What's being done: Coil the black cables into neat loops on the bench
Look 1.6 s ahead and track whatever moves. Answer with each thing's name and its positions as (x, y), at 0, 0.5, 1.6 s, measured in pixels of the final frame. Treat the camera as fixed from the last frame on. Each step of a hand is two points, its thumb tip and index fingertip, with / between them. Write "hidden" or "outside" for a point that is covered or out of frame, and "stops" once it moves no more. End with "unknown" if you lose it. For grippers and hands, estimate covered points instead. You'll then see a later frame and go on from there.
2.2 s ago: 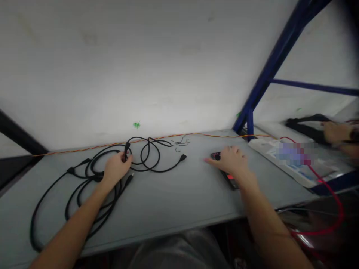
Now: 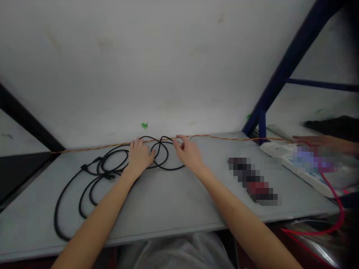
black cable: (158, 152) (163, 146) (168, 144)
right hand: (175, 143)/(176, 140) (176, 146)/(177, 146) (192, 136)/(184, 136)

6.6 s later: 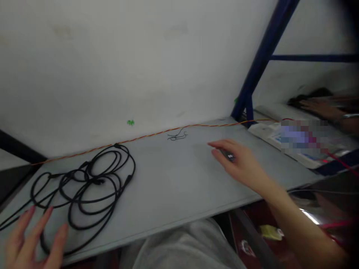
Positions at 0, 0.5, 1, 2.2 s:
loose bunch of black cables: (95, 191) (91, 190) (93, 182) (90, 183)

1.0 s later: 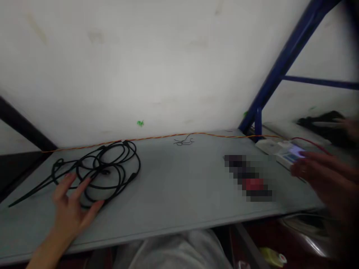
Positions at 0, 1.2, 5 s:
black cable: (70, 170) (70, 170) (164, 141)
left hand: (100, 195)/(91, 181) (172, 191)/(171, 162) (92, 124)/(88, 110)
right hand: (298, 162)/(293, 157) (174, 192)/(170, 162) (183, 137)/(182, 135)

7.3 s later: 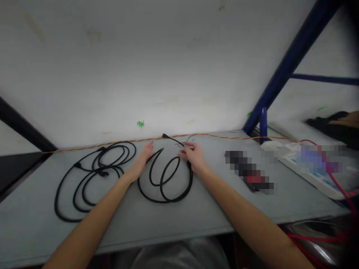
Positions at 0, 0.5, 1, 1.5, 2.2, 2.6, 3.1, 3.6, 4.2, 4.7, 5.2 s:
black cable: (165, 173) (163, 164) (150, 158) (156, 163) (175, 180) (157, 161) (146, 148) (148, 158) (154, 162) (152, 165) (154, 167)
left hand: (149, 147)/(154, 141) (155, 154)/(161, 147) (143, 150)/(141, 147) (156, 165)/(159, 145) (174, 168)/(177, 156) (145, 154)/(154, 142) (134, 150)/(138, 141) (139, 151)/(143, 143) (152, 147)/(150, 141) (141, 149)/(144, 144) (140, 161)/(141, 146)
right hand: (183, 147)/(184, 144) (183, 147)/(186, 143) (173, 151)/(172, 147) (174, 154)/(173, 147) (178, 150)/(177, 146) (180, 148)/(178, 146) (175, 151)/(171, 151) (174, 145)/(169, 148) (173, 150)/(172, 154) (170, 153)/(175, 164) (170, 159)/(178, 166)

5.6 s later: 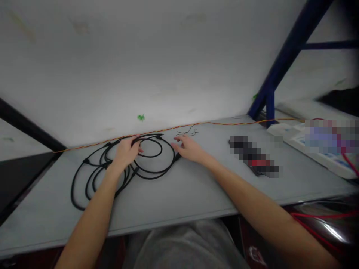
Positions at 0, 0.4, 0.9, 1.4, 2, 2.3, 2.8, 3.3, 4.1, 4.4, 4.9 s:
black cable: (154, 156) (154, 157) (159, 154) (165, 138) (160, 144) (160, 149) (169, 169) (171, 166) (176, 171) (172, 166) (173, 162)
left hand: (140, 142)/(143, 138) (141, 139)/(142, 137) (152, 140)/(151, 136) (154, 157)/(148, 125) (145, 141)/(144, 132) (148, 141)/(149, 141) (163, 158)/(157, 162) (160, 158)/(158, 153) (171, 157)/(173, 153) (162, 152)/(162, 153) (159, 147)/(160, 141)
right hand: (171, 146)/(173, 139) (166, 157)/(163, 136) (168, 143)/(167, 143) (172, 136)/(174, 138) (171, 140)/(167, 143) (170, 143)/(168, 147) (168, 151)/(173, 158) (186, 147)/(185, 146) (178, 141)/(174, 137) (183, 154)/(183, 148) (190, 148)/(187, 146)

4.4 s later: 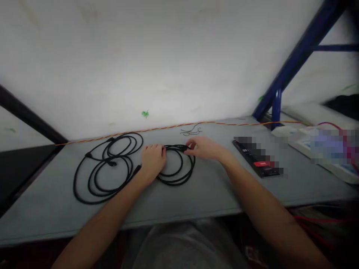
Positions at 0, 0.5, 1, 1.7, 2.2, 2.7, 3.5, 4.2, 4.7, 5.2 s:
black cable: (174, 164) (175, 159) (173, 158) (176, 155) (178, 156) (180, 159) (180, 163) (178, 170) stops
left hand: (165, 149)/(164, 150) (162, 144)/(163, 138) (161, 147)/(164, 145) (168, 168)/(167, 148) (166, 168)/(167, 161) (168, 172)/(170, 167) (168, 174)/(168, 161) (160, 190)/(171, 176) (175, 204)/(184, 198) (177, 201)/(191, 201)
right hand: (186, 152)/(186, 146) (192, 146)/(190, 144) (184, 146)/(181, 136) (198, 146)/(195, 143) (234, 147)/(249, 142) (242, 154)/(258, 148) (200, 156)/(197, 160) (195, 166)/(195, 169) (186, 162)/(186, 157) (187, 163)/(186, 155)

